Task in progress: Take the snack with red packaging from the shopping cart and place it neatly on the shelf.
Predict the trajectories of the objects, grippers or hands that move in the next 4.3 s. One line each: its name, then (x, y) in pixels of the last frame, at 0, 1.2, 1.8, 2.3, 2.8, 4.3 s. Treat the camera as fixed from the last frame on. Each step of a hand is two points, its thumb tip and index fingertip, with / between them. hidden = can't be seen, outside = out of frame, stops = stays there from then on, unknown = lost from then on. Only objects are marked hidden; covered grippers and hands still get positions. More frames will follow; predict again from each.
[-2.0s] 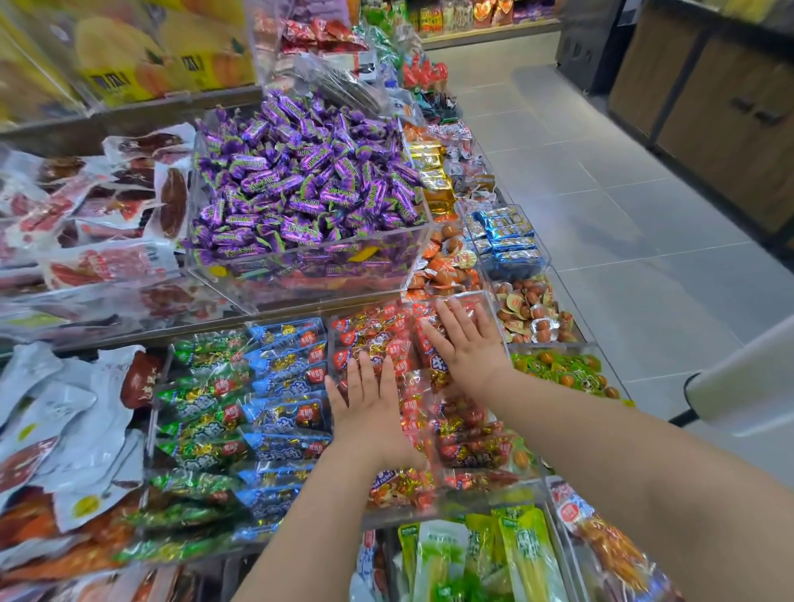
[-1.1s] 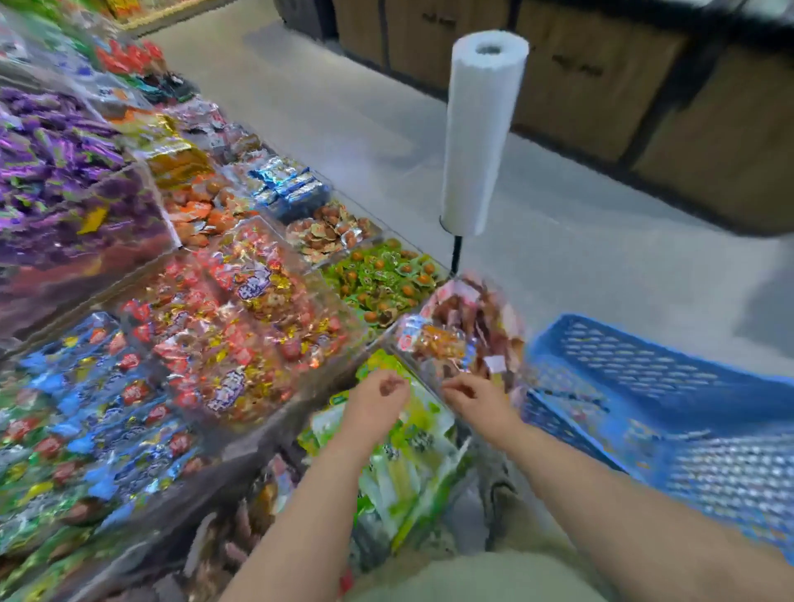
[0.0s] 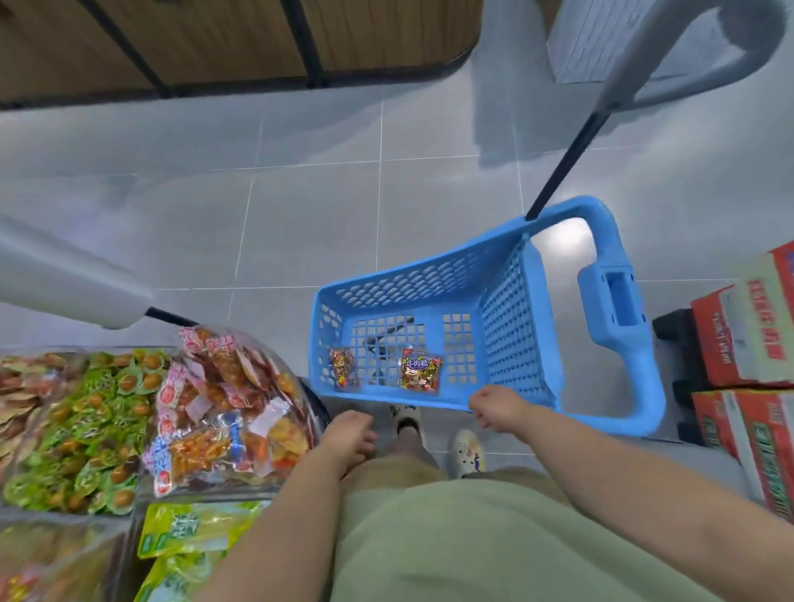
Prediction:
red beef snack packet: (341, 367) (362, 346) (368, 347) (365, 336) (170, 499) outside
red beef snack packet: (421, 370) (416, 360) (417, 362) (427, 332) (260, 435) outside
left hand: (368, 421)/(373, 424) (367, 356)/(365, 356) (372, 353)/(363, 349) (362, 339)/(361, 328) (188, 471)/(172, 479) outside
right hand: (473, 403)/(471, 406) (429, 370)/(439, 371) (411, 362)/(420, 362) (417, 327)/(432, 320) (272, 442)/(257, 414) outside

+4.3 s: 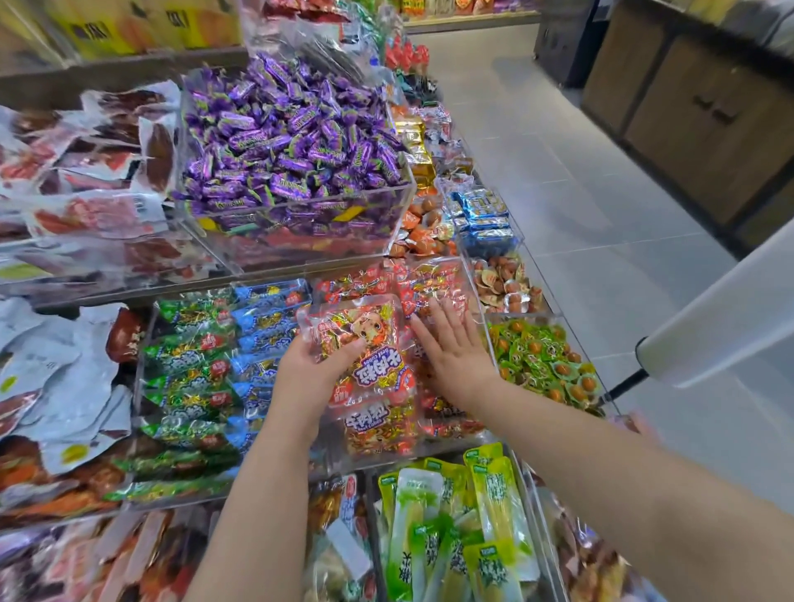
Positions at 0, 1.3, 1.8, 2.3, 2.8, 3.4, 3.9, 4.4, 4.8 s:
red beef snack packet: (363, 351) (434, 346) (431, 349) (432, 343) (439, 338) hidden hidden hidden hidden
red beef snack packet: (378, 426) (378, 426) (378, 426) (382, 418) (437, 390) (451, 376) (447, 382) hidden hidden
left hand: (363, 336)/(344, 327) (452, 333)/(433, 293) (412, 416)/(394, 330) (396, 389)/(388, 402) (442, 362)/(436, 373) (454, 378)/(430, 308) (413, 408)/(411, 326) (410, 387)/(401, 352) (415, 393)/(383, 303)
right hand: (441, 361)/(421, 309) (432, 358)/(436, 284) (444, 372)/(455, 307) (426, 373)/(426, 308) (467, 323)/(460, 297) (446, 383)/(444, 318) (447, 382)/(444, 349) (430, 397)/(409, 333) (415, 355)/(424, 296)

